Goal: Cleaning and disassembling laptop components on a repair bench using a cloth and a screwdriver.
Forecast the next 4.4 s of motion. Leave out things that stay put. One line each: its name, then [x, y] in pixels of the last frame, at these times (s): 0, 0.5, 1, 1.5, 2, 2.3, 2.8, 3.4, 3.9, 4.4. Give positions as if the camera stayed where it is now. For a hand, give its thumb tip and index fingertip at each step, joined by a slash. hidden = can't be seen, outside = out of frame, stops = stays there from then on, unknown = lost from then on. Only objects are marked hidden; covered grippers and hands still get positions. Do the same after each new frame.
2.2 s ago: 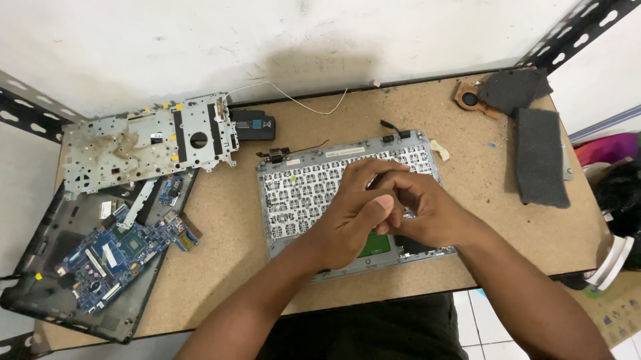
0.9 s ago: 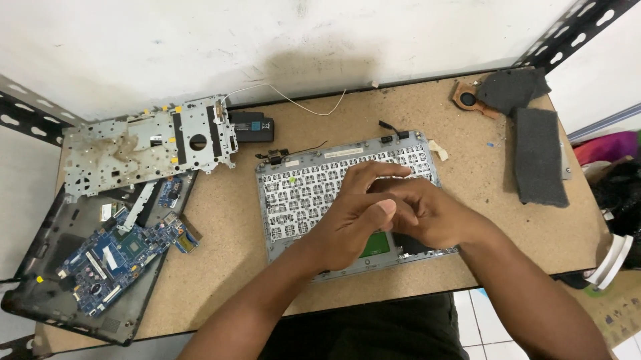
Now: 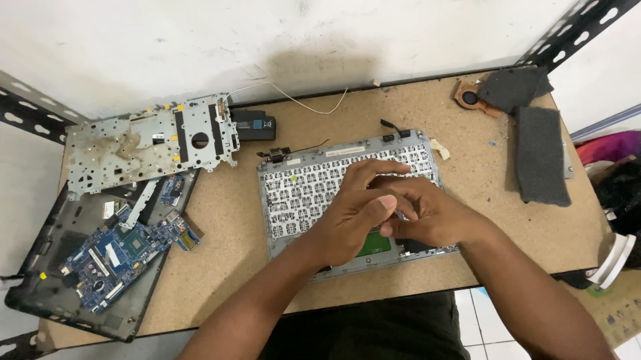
orange and black screwdriver: hidden hidden hidden hidden [378, 220] [379, 220] [380, 217] [379, 211] [384, 204] [392, 185]
left hand: [389, 196]/[416, 212] [395, 200]/[416, 206] [403, 206]/[419, 215] [395, 201]/[415, 210] [389, 195]/[410, 207] [390, 194]/[412, 200] [393, 197]/[400, 193] [388, 194]/[395, 186] [387, 199]/[393, 180] [368, 180]/[378, 185]
right hand: [381, 230]/[371, 221] [388, 217]/[378, 215] [371, 234]/[370, 215] [377, 232]/[366, 216] [387, 218]/[381, 215] [374, 230]/[356, 209] [380, 216]/[377, 218] [378, 214]/[371, 211] [373, 218]/[362, 204] [386, 203]/[376, 188]

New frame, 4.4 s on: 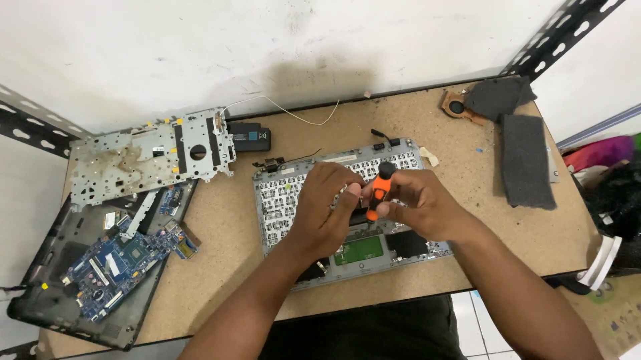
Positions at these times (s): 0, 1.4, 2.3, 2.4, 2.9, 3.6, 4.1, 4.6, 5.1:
orange and black screwdriver: [380, 191] [481, 117] [427, 132] [427, 133] [415, 142] [415, 143] [413, 144] [368, 211] [364, 205]
left hand: [355, 186]/[366, 191] [370, 193]/[367, 195] [336, 171]/[337, 168] [318, 169]/[318, 161] [163, 199]/[171, 191] [178, 196]/[185, 184] [182, 197]/[187, 189] [234, 185]/[238, 182] [334, 183]/[334, 189]
right hand: [374, 208]/[365, 194] [473, 120]/[471, 106] [413, 136]/[418, 127] [414, 136]/[419, 127] [405, 146]/[412, 144] [404, 148]/[408, 142] [399, 152]/[406, 139] [364, 227]/[352, 216] [357, 217]/[349, 209]

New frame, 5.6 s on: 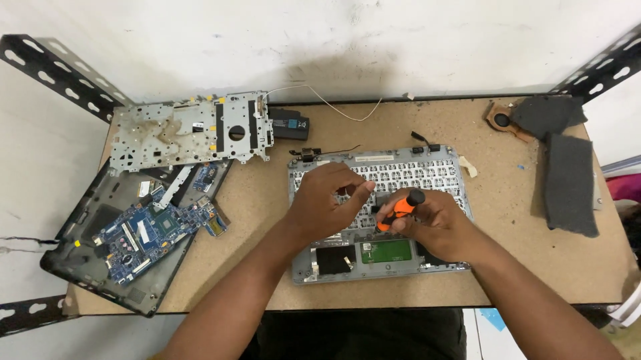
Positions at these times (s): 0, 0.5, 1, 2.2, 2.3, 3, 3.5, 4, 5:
orange and black screwdriver: [399, 210] [387, 220] [383, 221] [378, 228] [379, 227] [375, 229] [375, 230] [379, 231] [381, 227]
left hand: [371, 184]/[369, 189] [385, 206]/[395, 168] [395, 206]/[399, 167] [402, 212]/[416, 169] [402, 213]/[419, 169] [400, 212]/[418, 166] [398, 208]/[414, 163] [401, 212]/[416, 165] [402, 212]/[415, 169]
right hand: [390, 220]/[380, 211] [380, 234]/[375, 225] [371, 235]/[377, 220] [374, 225]/[372, 226] [378, 224]/[374, 227] [372, 229]/[370, 219] [376, 230]/[370, 222] [370, 227]/[375, 217] [378, 224]/[377, 223]

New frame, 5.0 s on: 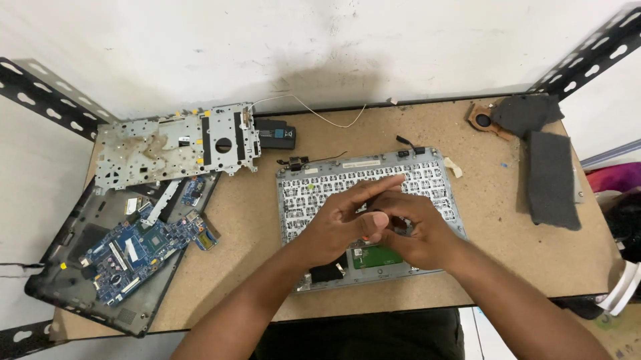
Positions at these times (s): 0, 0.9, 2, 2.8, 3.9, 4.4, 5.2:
orange and black screwdriver: [369, 233] [369, 231] [368, 233] [367, 238] [370, 222] [369, 232] [377, 214]
left hand: [388, 217]/[399, 174] [387, 218]/[399, 177] [386, 216]/[397, 176] [385, 222]/[390, 175] [387, 225]/[392, 177] [383, 226]/[381, 168] [372, 209]/[372, 177]
right hand: [366, 231]/[366, 229] [366, 230]/[357, 218] [368, 225]/[360, 219] [363, 225]/[352, 222] [362, 221]/[355, 226] [372, 231]/[364, 236] [372, 226]/[370, 223]

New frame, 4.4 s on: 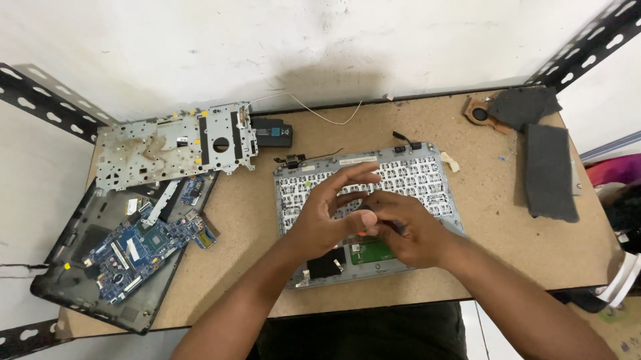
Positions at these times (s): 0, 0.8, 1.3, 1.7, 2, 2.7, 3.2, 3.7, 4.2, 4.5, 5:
orange and black screwdriver: [364, 227] [372, 208] [393, 185] [396, 184] [398, 184] [409, 173] [408, 174] [407, 172] [403, 174] [400, 177] [366, 213]
left hand: [376, 220]/[375, 163] [365, 204]/[365, 172] [371, 234]/[365, 212] [372, 230]/[368, 217] [370, 230]/[369, 223] [369, 223]/[369, 209] [368, 214]/[374, 206] [236, 177]/[242, 170] [201, 185]/[204, 178] [187, 180]/[198, 174] [278, 165]/[294, 158]
right hand: [367, 226]/[359, 231] [367, 221]/[366, 218] [385, 199]/[379, 182] [386, 198]/[381, 180] [388, 200]/[384, 180] [402, 188]/[401, 169] [401, 188]/[401, 168] [399, 185]/[400, 166] [392, 188]/[393, 169] [390, 192]/[392, 173] [360, 229]/[354, 212]

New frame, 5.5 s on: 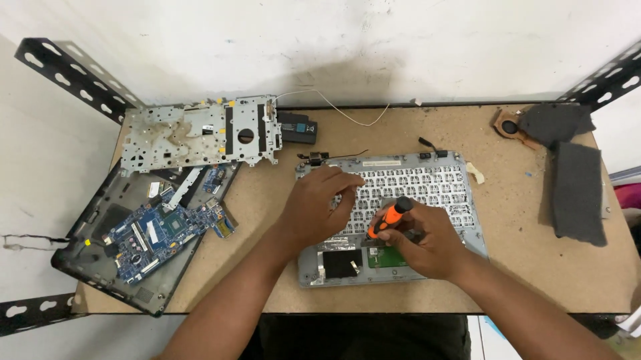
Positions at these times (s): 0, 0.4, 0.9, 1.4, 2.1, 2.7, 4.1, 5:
orange and black screwdriver: [389, 218] [390, 216] [374, 220] [372, 223] [374, 229] [374, 222] hidden hidden
left hand: [352, 184]/[365, 183] [355, 189]/[368, 185] [361, 193]/[386, 168] [384, 206]/[391, 178] [389, 218]/[396, 186] [388, 212]/[388, 184] [395, 222]/[394, 191] [394, 218]/[391, 190]
right hand: [380, 229]/[378, 213] [380, 230]/[378, 213] [368, 232]/[368, 216] [355, 234]/[366, 225] [357, 239]/[370, 236] [372, 232]/[369, 236] [370, 241]/[368, 228] [377, 229]/[366, 228]

